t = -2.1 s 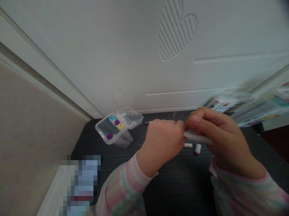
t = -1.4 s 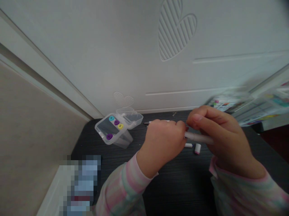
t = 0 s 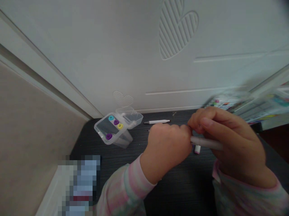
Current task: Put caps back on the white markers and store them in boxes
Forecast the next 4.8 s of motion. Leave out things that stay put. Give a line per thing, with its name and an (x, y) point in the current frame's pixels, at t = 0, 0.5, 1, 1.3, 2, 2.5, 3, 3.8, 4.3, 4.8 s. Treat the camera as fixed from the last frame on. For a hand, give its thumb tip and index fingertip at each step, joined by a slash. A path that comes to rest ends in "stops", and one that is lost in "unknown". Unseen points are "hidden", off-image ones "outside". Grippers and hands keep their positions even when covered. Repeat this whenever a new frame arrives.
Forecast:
white marker with pink end: (191, 140) (185, 136) (189, 138) (189, 138) (187, 137) (189, 138) (187, 134) (189, 138) stops
left hand: (189, 134)/(182, 136) (181, 131)/(178, 133) (187, 133)/(181, 135) (188, 135)/(181, 135) (213, 150)/(182, 135) (220, 155)/(183, 145) (219, 151)/(181, 142) (217, 152)/(184, 138) (214, 151)/(183, 137) (192, 139)/(182, 135)
right hand: (201, 121)/(202, 133) (198, 117)/(195, 128) (211, 110)/(204, 122) (211, 108)/(206, 122) (208, 108)/(205, 120) (227, 100)/(223, 112) (221, 104)/(217, 116) (213, 109)/(208, 120) (211, 110)/(207, 120) (209, 111)/(207, 122)

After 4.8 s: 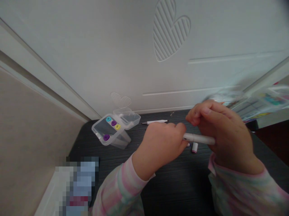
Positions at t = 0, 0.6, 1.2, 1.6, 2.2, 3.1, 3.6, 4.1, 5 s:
white marker with pink end: (184, 137) (183, 136) (183, 136) (184, 136) (184, 137) (182, 135) (181, 133) (183, 137) (189, 141)
left hand: (187, 138)/(179, 134) (182, 135)/(178, 134) (181, 135)/(177, 133) (181, 134)/(177, 134) (206, 148)/(180, 136) (213, 149)/(177, 146) (207, 146)/(176, 136) (176, 132)/(173, 134) (180, 135)/(177, 141)
right hand: (201, 110)/(199, 120) (199, 111)/(198, 122) (198, 112)/(197, 123) (197, 112)/(197, 123) (198, 113)/(198, 123) (214, 106)/(213, 117) (214, 107)/(211, 119) (196, 111)/(194, 122) (202, 110)/(198, 122)

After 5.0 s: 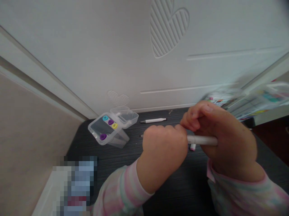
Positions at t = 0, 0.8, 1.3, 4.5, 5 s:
white marker with pink end: (187, 139) (188, 138) (182, 121) hidden hidden
white marker cap with pink end: (193, 147) (193, 147) (193, 147) (179, 121) (174, 120)
left hand: (178, 134)/(175, 139) (180, 132)/(177, 137) (183, 121)/(177, 120) (182, 130)/(179, 112) (175, 129)/(178, 99)

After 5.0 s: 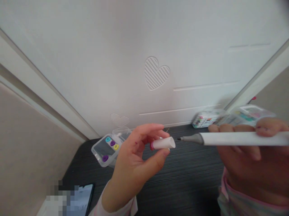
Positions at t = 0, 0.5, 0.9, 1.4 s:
white marker with pink end: hidden (232, 139) (219, 135) (190, 132)
white marker cap with pink end: (163, 143) (163, 144) (162, 141) (151, 140)
left hand: (166, 150)/(164, 129) (167, 150)/(165, 128) (167, 147)/(167, 134) (161, 141)/(162, 134)

